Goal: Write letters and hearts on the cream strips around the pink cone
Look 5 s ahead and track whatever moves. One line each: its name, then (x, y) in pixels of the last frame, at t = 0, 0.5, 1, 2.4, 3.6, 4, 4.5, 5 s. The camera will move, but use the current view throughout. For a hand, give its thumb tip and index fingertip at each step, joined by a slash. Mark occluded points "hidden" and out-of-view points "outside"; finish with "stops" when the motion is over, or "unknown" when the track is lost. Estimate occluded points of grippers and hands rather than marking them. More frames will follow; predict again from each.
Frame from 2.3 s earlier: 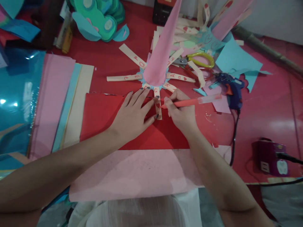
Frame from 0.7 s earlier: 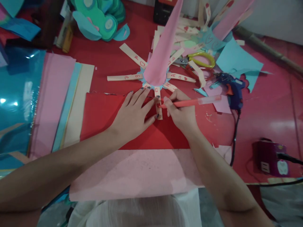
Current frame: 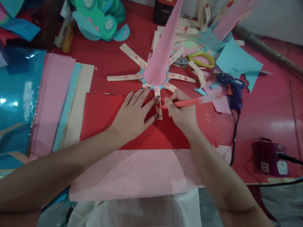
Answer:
red marker pen: (191, 102) (191, 101) (198, 96) (201, 95) (170, 104) (173, 101) (185, 97) (179, 97)
pink paper cone with cream strips: (158, 65) (158, 65) (158, 65) (158, 65) (157, 66) (158, 61) (169, 64) (170, 61)
left hand: (153, 114)/(155, 100) (153, 114)/(155, 100) (154, 114)/(155, 98) (149, 107)/(155, 91) (137, 95)/(139, 84) (137, 94)/(138, 83) (140, 94)/(145, 79) (146, 98)/(151, 99)
right hand: (166, 97)/(173, 108) (166, 98)/(173, 108) (173, 93)/(181, 104) (183, 83)/(187, 97) (161, 103)/(161, 97) (164, 98)/(167, 97) (177, 88)/(183, 90) (166, 95)/(177, 83)

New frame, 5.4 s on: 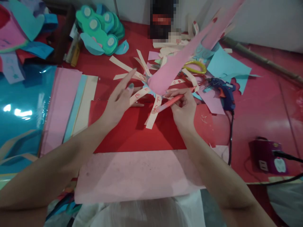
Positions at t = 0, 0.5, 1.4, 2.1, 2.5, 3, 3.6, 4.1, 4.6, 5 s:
red marker pen: (172, 102) (172, 102) (169, 99) (170, 98) (176, 98) (192, 113) (197, 112) (201, 108) (194, 110) (184, 110)
pink paper cone with cream strips: (166, 76) (164, 78) (161, 77) (157, 75) (155, 74) stops
left hand: (134, 86)/(139, 73) (142, 95)/(149, 87) (143, 101)/(149, 91) (141, 102)/(145, 91) (138, 99)/(143, 90) (146, 112)/(154, 109) (147, 110)/(148, 113) (148, 112)/(153, 106) (150, 114)/(153, 110) (149, 113)/(152, 111)
right hand: (170, 101)/(173, 97) (172, 105)/(171, 99) (165, 98)/(168, 91) (167, 96)/(168, 92) (174, 93)/(173, 90) (179, 93)/(177, 105) (184, 89)/(176, 102) (199, 88)/(196, 89) (189, 93)/(183, 91) (174, 94)/(169, 93)

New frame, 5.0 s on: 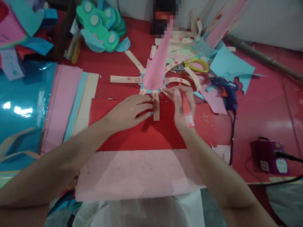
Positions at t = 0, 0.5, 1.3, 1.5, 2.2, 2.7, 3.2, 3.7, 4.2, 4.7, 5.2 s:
red marker pen: (187, 109) (192, 104) (189, 103) (192, 104) (185, 105) (184, 105) (183, 105) (184, 104) stops
left hand: (151, 112)/(153, 110) (151, 111)/(153, 114) (147, 109)/(153, 106) (147, 110)/(153, 106) (145, 108)/(154, 105) stops
right hand: (176, 92)/(172, 91) (185, 86)/(167, 94) (177, 89)/(170, 96) (174, 91)/(171, 102) (162, 100)/(168, 109) (161, 100)/(168, 109) (159, 100)/(167, 109) (161, 102)/(168, 110) (164, 99)/(170, 108) stops

